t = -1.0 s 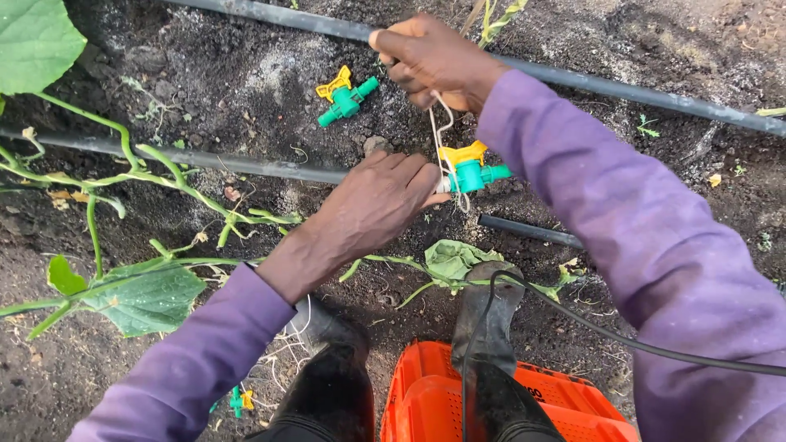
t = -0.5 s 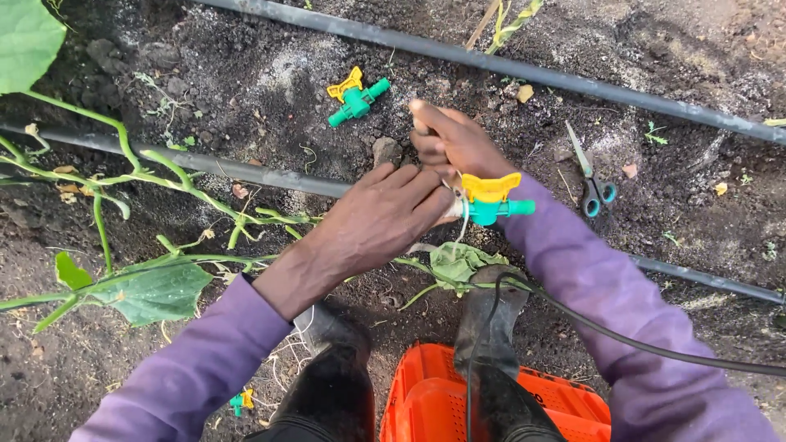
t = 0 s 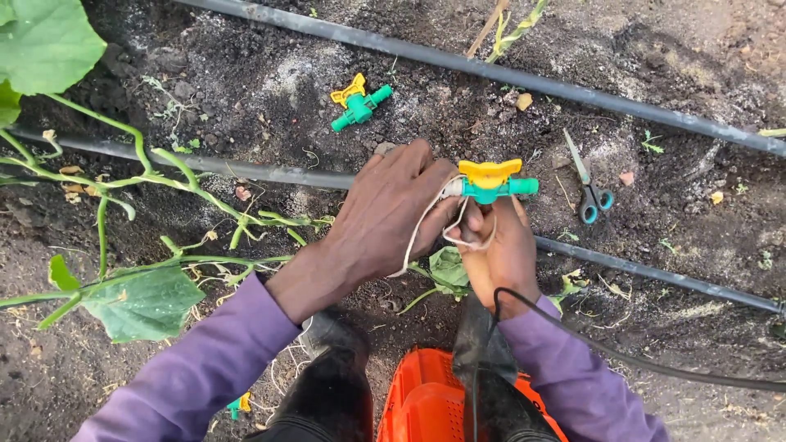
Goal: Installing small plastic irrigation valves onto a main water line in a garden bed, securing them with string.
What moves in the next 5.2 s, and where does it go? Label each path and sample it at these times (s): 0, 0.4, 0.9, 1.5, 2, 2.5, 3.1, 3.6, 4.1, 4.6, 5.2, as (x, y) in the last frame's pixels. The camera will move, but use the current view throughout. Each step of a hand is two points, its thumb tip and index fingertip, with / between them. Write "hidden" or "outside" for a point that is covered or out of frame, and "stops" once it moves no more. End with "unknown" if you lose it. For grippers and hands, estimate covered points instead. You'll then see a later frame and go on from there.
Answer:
green valve with yellow handle: (491, 184) (479, 167) (484, 177) (473, 190) (474, 195) (486, 179) (479, 184) (486, 198) (490, 186) (489, 171) (460, 57)
white string: (452, 228) (453, 238) (453, 245) (433, 192) (432, 182) (435, 158) (492, 158) (447, 141) (467, 168) (558, 173) (499, 221)
left hand: (454, 198)/(447, 187) (449, 196)/(450, 190) (455, 205)/(440, 210) (455, 197)/(445, 194) (465, 204)/(440, 211) (438, 190)/(441, 175) (451, 194)/(435, 196) (431, 200)/(433, 205) (451, 194)/(430, 183) (451, 187)/(446, 147) (455, 92)/(430, 101)
right hand: (488, 184)/(480, 197) (525, 232)/(498, 257) (508, 248)/(490, 280) (437, 98)/(446, 137) (440, 83)/(441, 121) (419, 78)/(424, 119) (501, 162)/(484, 152) (431, 59)/(447, 91) (403, 106)/(435, 133) (436, 223)/(461, 244) (519, 279)/(506, 294)

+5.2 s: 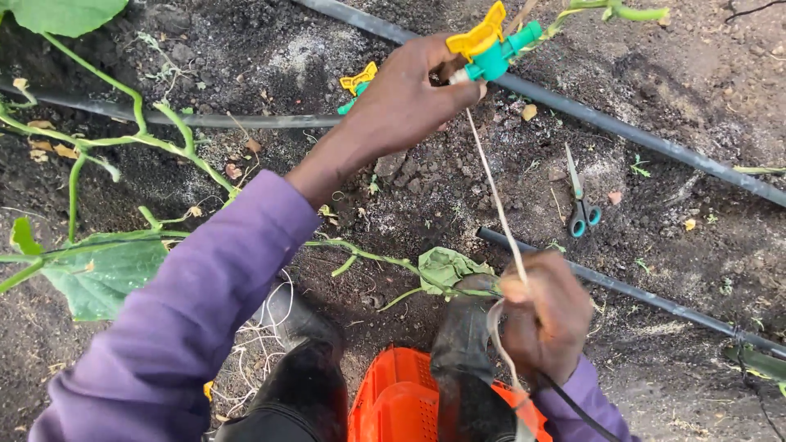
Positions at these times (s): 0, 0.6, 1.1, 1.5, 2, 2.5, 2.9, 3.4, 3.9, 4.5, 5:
green valve with yellow handle: (490, 52) (499, 76) (506, 92) (510, 101) (513, 113) (507, 112) (503, 108) (497, 140) (499, 153) (494, 170) (497, 173)
white string: (505, 221) (484, 182) (493, 202) (500, 205) (491, 206) (489, 213) (502, 208) (482, 183) (479, 195) (459, 209) (457, 209)
black irrigation pipe: (233, 122) (237, 106) (241, 107) (238, 119) (246, 116) (241, 111) (239, 112) (231, 123) stops
left hand: (479, 87)/(453, 92) (495, 117)/(507, 88) (524, 126)/(517, 108) (520, 130)/(526, 111) (512, 137)/(536, 106) (507, 134)/(536, 94) (507, 131)/(522, 101) (485, 167)/(511, 144) (474, 173)/(476, 156) (456, 185)/(445, 171) (454, 181)/(449, 166)
right hand: (519, 280)/(504, 294) (578, 181)/(549, 247) (562, 218)/(542, 275) (572, 227)/(546, 281) (554, 208)/(534, 270) (558, 218)/(543, 283) (590, 214)/(559, 270) (483, 190)/(481, 189) (485, 202)/(476, 202) (459, 223)/(450, 234) (454, 232)/(448, 232)

